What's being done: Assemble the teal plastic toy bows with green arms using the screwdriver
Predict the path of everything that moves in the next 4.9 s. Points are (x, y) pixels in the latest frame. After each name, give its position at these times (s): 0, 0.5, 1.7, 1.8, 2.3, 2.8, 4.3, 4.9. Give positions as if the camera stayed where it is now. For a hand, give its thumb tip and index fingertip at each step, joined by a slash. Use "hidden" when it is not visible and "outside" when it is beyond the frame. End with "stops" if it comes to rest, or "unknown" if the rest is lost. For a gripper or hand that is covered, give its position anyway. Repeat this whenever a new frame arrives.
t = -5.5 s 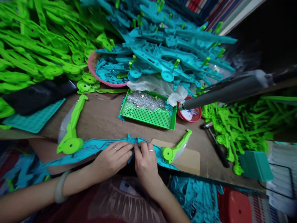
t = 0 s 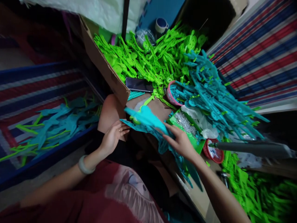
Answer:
teal bow half with green arms: (162, 146) (164, 141) (169, 145) (169, 147) (172, 147) stops
teal bow cover half: (166, 133) (180, 124) (171, 135) (170, 136) (173, 136) (177, 135) (180, 139) (177, 135)
left hand: (122, 123)/(126, 122) (136, 132)/(142, 120) (131, 128)/(130, 116) (133, 127)/(132, 118) (133, 115)/(135, 109) (150, 125)/(152, 113) (164, 89)/(167, 90) (138, 131)/(136, 121)
right hand: (165, 133)/(164, 123) (179, 129)/(180, 121) (168, 135)/(166, 125) (168, 136)/(166, 126) (175, 139)/(175, 128) (179, 140)/(179, 129) (191, 150)/(191, 138) (183, 143)/(181, 132)

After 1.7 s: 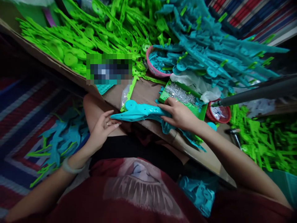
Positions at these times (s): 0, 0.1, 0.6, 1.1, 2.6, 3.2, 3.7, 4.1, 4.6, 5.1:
teal bow half with green arms: (165, 126) (165, 128) (169, 128) (169, 128) (169, 128) (169, 128) (171, 124) (168, 127) (169, 122) (170, 119)
teal bow cover half: (165, 115) (164, 116) (166, 116) (172, 113) (175, 116) (171, 113) (166, 112) (161, 114) (175, 117) (177, 118)
left hand: (119, 124)/(114, 112) (120, 122)/(117, 112) (114, 109)/(114, 101) (138, 113)/(137, 99) (140, 63)/(144, 63) (126, 125)/(122, 114) (132, 115)/(129, 105) (125, 118)/(124, 107) (171, 133)/(182, 130) (178, 132)/(186, 123)
right hand: (161, 117)/(156, 106) (162, 117)/(157, 107) (170, 118)/(166, 106) (175, 117)/(172, 106) (190, 124)/(187, 111) (179, 119)/(174, 108) (168, 115)/(165, 105) (164, 120)/(161, 109) (209, 138)/(211, 129) (209, 145)/(209, 139)

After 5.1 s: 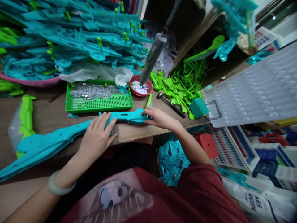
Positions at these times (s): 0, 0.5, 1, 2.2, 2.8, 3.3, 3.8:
teal bow half with green arms: (103, 124) (102, 131) (106, 132) (106, 135) (108, 136) (102, 136) (106, 135)
teal bow cover half: (103, 120) (101, 128) (105, 130) (106, 134) (106, 133) (100, 133) (104, 133)
grey electric screwdriver: (152, 58) (152, 58) (105, 32) (116, 59) (98, 80) (99, 110) (43, 57)
left hand: (115, 131)/(116, 118) (110, 140)/(113, 127) (114, 141)/(115, 131) (111, 143)/(114, 136) (110, 144)/(113, 138) (100, 141)/(110, 139) (108, 141)/(113, 133)
right hand: (145, 121)/(143, 117) (148, 94)/(148, 85) (108, 63)/(109, 49) (110, 74)/(113, 70) (88, 105)/(90, 90) (88, 126)/(87, 123) (62, 86)/(63, 75)

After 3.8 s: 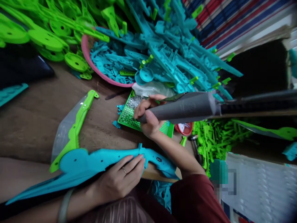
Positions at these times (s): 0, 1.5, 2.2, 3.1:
teal bow half with green arms: (132, 158) (139, 160) (143, 163) (143, 163)
teal bow cover half: (132, 154) (139, 156) (144, 159) (144, 159)
grey electric screwdriver: (183, 108) (265, 194) (239, 130) (207, 114)
left hand: (137, 176)/(144, 166) (140, 180)/(146, 169) (167, 111)/(163, 112) (149, 116)/(145, 120)
right hand: (147, 112)/(150, 95) (193, 184)/(193, 164) (212, 129)/(215, 121) (193, 115)/(194, 105)

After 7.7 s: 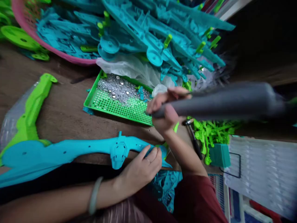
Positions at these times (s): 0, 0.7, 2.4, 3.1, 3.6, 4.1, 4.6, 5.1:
teal bow half with green arms: (119, 152) (119, 154) (119, 154) (117, 156) (116, 157) (115, 156) (99, 156) (99, 155)
teal bow cover half: (119, 148) (119, 150) (119, 150) (118, 152) (116, 153) (116, 152) (99, 152) (99, 151)
grey electric screwdriver: (218, 104) (179, 83) (209, 101) (181, 83) (209, 165) (211, 155) (178, 82) (236, 162)
left hand: (154, 165)/(160, 156) (156, 166)/(161, 157) (158, 176)/(155, 171) (157, 176)/(155, 170) (155, 175)/(156, 173) (154, 174)/(154, 171) (144, 176)/(144, 169) (144, 172)/(141, 170)
right hand: (163, 104)/(153, 101) (148, 87)/(155, 81) (151, 108)/(149, 94) (155, 87)/(162, 80) (168, 162)/(171, 143) (173, 154)/(167, 132) (151, 87)/(153, 77) (192, 155)/(194, 138)

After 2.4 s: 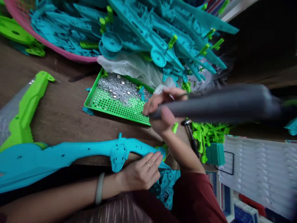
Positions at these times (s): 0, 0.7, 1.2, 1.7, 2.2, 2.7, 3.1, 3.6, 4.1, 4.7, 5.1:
teal bow half with green arms: (119, 154) (118, 156) (117, 158) (116, 157) (99, 157) (99, 156) (100, 156) (100, 156) (101, 153) stops
teal bow cover half: (119, 151) (118, 153) (117, 154) (116, 153) (99, 153) (100, 152) (101, 152) (100, 152) (101, 149) stops
grey electric screwdriver: (216, 105) (186, 86) (212, 167) (217, 158) (182, 84) (241, 166) (230, 178) (220, 186) (231, 119) (199, 114) (196, 113)
left hand: (159, 176)/(156, 171) (157, 176)/(156, 170) (155, 175)/(157, 173) (155, 174)/(155, 171) (146, 176)/(145, 169) (146, 173)/(142, 171) (147, 174)/(144, 171) (146, 174)/(143, 173) (146, 172)/(146, 169) (150, 170)/(151, 166) (149, 170)/(151, 163)
right hand: (156, 110)/(153, 96) (160, 89)/(167, 82) (171, 164)/(174, 145) (179, 157)/(172, 135) (155, 88)/(157, 77) (197, 158)/(199, 141) (181, 166)/(188, 146) (175, 179)/(174, 153) (180, 125)/(178, 112) (169, 116)/(169, 107) (169, 115)/(171, 107)

